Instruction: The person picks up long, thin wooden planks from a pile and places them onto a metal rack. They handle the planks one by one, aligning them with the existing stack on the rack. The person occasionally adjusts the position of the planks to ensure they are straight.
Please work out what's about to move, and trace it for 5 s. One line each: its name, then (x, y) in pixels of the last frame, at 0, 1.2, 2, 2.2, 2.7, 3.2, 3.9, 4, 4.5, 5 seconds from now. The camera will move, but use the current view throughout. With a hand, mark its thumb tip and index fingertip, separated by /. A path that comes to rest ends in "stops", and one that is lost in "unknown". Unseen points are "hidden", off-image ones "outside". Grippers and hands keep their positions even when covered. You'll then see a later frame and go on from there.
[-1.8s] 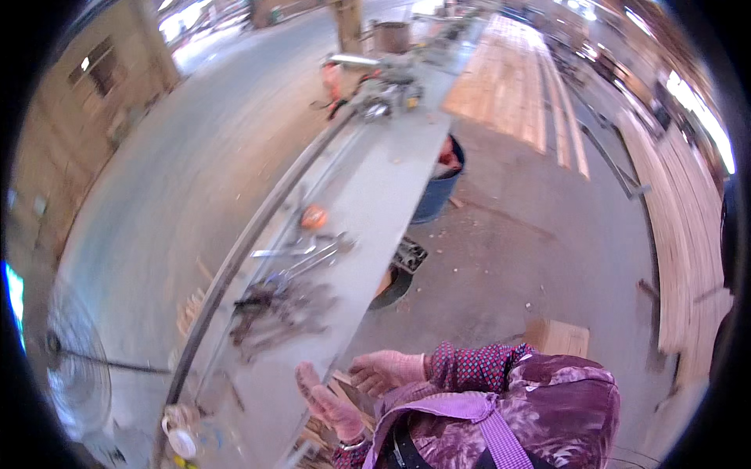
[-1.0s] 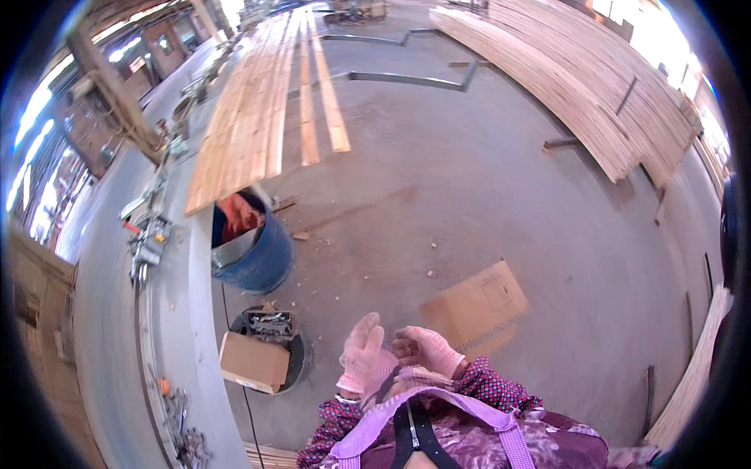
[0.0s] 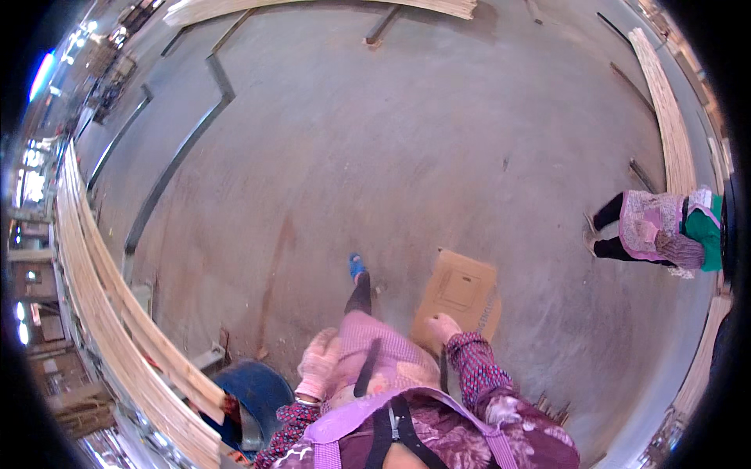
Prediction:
long thin wooden plank: (135, 319) (135, 319) (135, 319) (105, 277) (109, 263) (106, 268) (133, 320) (138, 319) (136, 337) (123, 325)
long thin wooden plank: (127, 328) (127, 328) (127, 328) (127, 328) (127, 328) (101, 291) (122, 329) (130, 327) (126, 347) (114, 337)
long thin wooden plank: hidden hidden (116, 317) (116, 317) (116, 317) (116, 317) (157, 318) (153, 321) (157, 337) (140, 326)
long thin wooden plank: hidden hidden hidden hidden hidden (136, 353) (136, 353) (136, 353) (144, 348) (128, 337)
left hand: (339, 342)/(333, 333) (242, 180)/(238, 190) (162, 312)/(156, 329) (173, 316)/(163, 334) (179, 335)/(176, 342) (173, 337)/(162, 354) (164, 332)/(156, 356) (166, 323)/(170, 344) (160, 339)/(153, 364) (156, 338)/(153, 365)
right hand: (426, 323)/(433, 321) (367, 151)/(372, 152) (140, 269)/(132, 270) (134, 280)/(128, 285) (138, 299)/(138, 306) (143, 310)/(142, 314) (128, 300)/(131, 299) (125, 309)/(129, 310) (120, 315)/(125, 314) (130, 333)/(132, 342)

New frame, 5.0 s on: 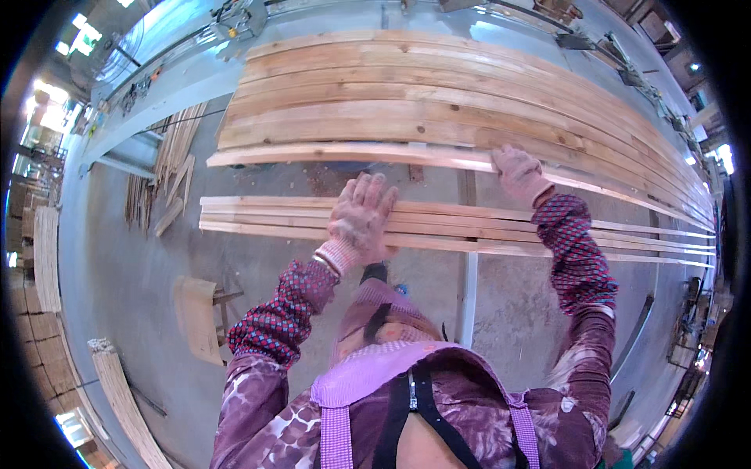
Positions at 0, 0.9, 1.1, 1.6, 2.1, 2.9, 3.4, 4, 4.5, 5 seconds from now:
long thin wooden plank: (458, 246) (452, 244) (451, 243) (453, 244) (429, 238) (424, 236) (421, 235) (434, 235) stops
long thin wooden plank: (458, 232) (453, 233) (451, 232) (454, 233) (433, 231) (433, 229) (433, 229) (438, 232) (459, 237) (568, 208)
long thin wooden plank: (458, 222) (454, 225) (452, 225) (455, 224) (437, 224) (437, 220) (437, 218) (441, 220) (459, 224) (566, 194)
long thin wooden plank: (458, 211) (454, 212) (453, 211) (455, 211) (434, 209) (434, 207) (434, 206) (437, 206) (457, 210) (564, 183)
long thin wooden plank: (458, 158) (455, 202) (454, 200) (455, 201) (436, 200) (437, 197) (437, 196) (440, 198) (563, 174) (563, 174)
long thin wooden plank: (458, 136) (456, 191) (454, 189) (456, 192) (438, 192) (439, 188) (440, 186) (441, 189) (562, 166) (562, 166)
long thin wooden plank: (458, 116) (458, 116) (465, 115) (455, 175) (434, 174) (435, 174) (435, 173) (439, 176) (561, 157) (561, 157)
long thin wooden plank: (458, 98) (458, 98) (458, 98) (458, 98) (437, 96) (435, 131) (433, 162) (437, 165) (560, 150) (560, 150)
long thin wooden plank: hidden (466, 82) (466, 82) (466, 82) (466, 82) (466, 82) (428, 99) (558, 144) stops
long thin wooden plank: hidden (410, 53) (410, 53) (410, 53) (410, 53) (410, 53) (410, 53) (410, 53) (424, 50) (505, 75)
left hand: (394, 247)/(393, 188) (393, 252)/(392, 184) (395, 249)/(394, 182) (394, 247)/(404, 183) (395, 246)/(411, 183) unknown
right hand: (498, 169)/(494, 151) (490, 184)/(496, 181) (482, 127)/(487, 107) (492, 188)/(499, 181) (478, 106)/(482, 88) (484, 124)/(489, 105) (487, 107)/(490, 103) (469, 95)/(472, 72) (472, 80)/(479, 67) (445, 76)/(448, 78)

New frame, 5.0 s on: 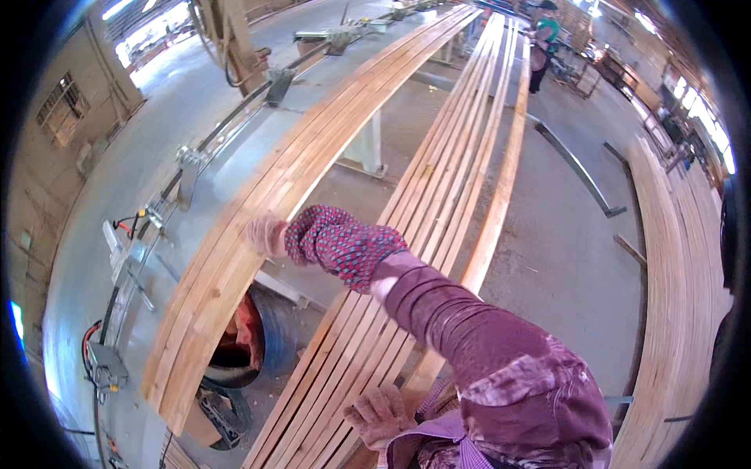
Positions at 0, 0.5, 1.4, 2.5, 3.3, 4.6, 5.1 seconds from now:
long thin wooden plank: (483, 252) (483, 252) (483, 252) (476, 281) (465, 364) (503, 344) (497, 314)
long thin wooden plank: (303, 188) (410, 165) (415, 177) hidden hidden hidden hidden
left hand: (399, 407)/(382, 394) (403, 402)/(376, 383) (388, 398)/(371, 379) (393, 439)/(368, 424) outside (449, 459)/(416, 435) (458, 446)/(434, 436)
right hand: (266, 236)/(270, 234) (327, 297)/(331, 278) (339, 323)/(327, 282) (482, 379)/(485, 355) (430, 440)/(423, 425) (500, 356)/(505, 349) (513, 297)/(509, 290)

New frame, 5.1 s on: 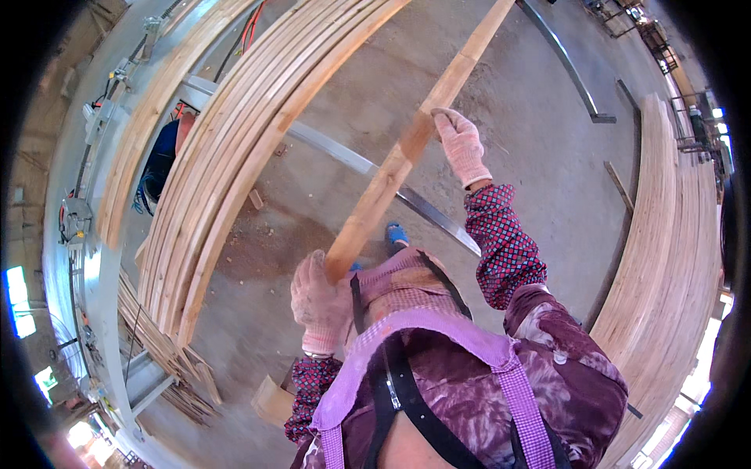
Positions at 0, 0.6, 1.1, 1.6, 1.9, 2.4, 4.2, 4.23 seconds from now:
long thin wooden plank: (417, 135) (436, 104) (468, 70) (551, 59) (551, 59) (551, 59) outside outside
left hand: (348, 277)/(318, 251) (345, 245)/(318, 225) (331, 232)/(298, 211) (483, 259)/(447, 257) (467, 269)/(447, 276) (473, 280)/(448, 297) (431, 80)/(411, 70) (435, 79)/(413, 69)
right hand: (437, 118)/(436, 115) (466, 180)/(465, 171) (509, 305)/(509, 292) (555, 330)/(557, 323) (588, 289)/(583, 285) (585, 249)/(577, 244) outside outside

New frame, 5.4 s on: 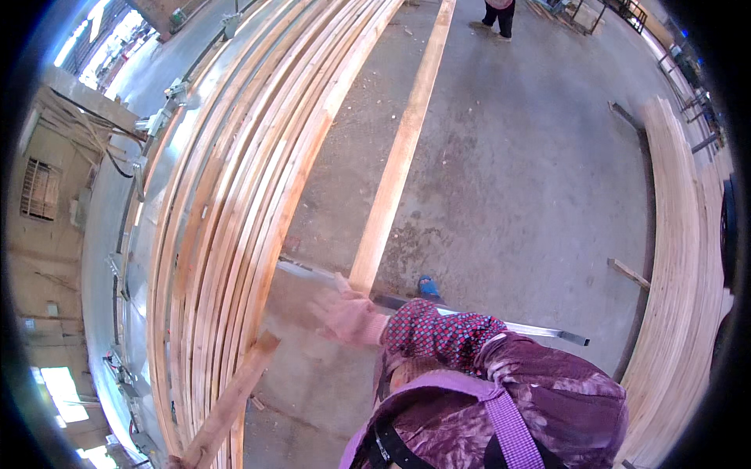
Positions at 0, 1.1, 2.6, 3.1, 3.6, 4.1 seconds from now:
long thin wooden plank: (229, 405) (439, 80) (672, 345) (699, 275) (701, 192) (679, 121)
left hand: (215, 458)/(195, 446) (334, 276)/(305, 238) (545, 342)/(535, 324) (562, 316)/(546, 321) (648, 250)/(639, 241) (657, 192)/(645, 172)
right hand: (324, 327)/(315, 303) (438, 262)/(422, 241) (637, 354)/(637, 346) (664, 298)/(663, 291) (672, 223)/(669, 216) (662, 161)/(657, 155)

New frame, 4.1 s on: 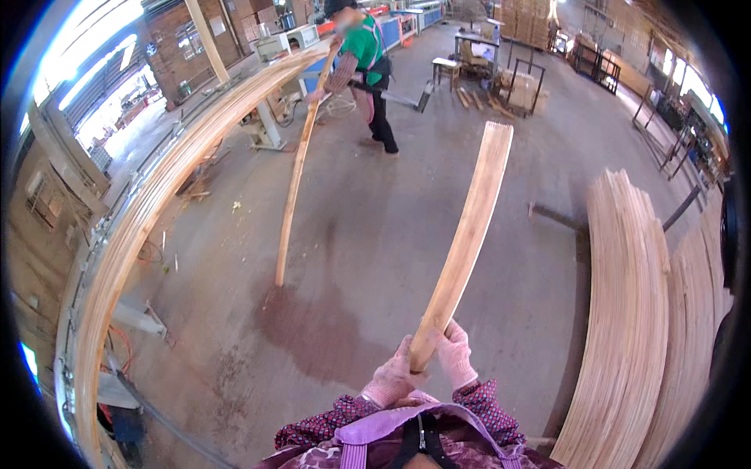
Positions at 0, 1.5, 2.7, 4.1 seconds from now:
long thin wooden plank: (467, 244) (409, 107) (385, 90) (333, 90)
left hand: (425, 375)/(408, 343) (383, 171)/(375, 161) (392, 143)/(379, 139) (380, 133)/(363, 135)
right hand: (431, 330)/(429, 317) (401, 120)/(399, 122) (389, 99)/(385, 103) (359, 105)/(353, 104)

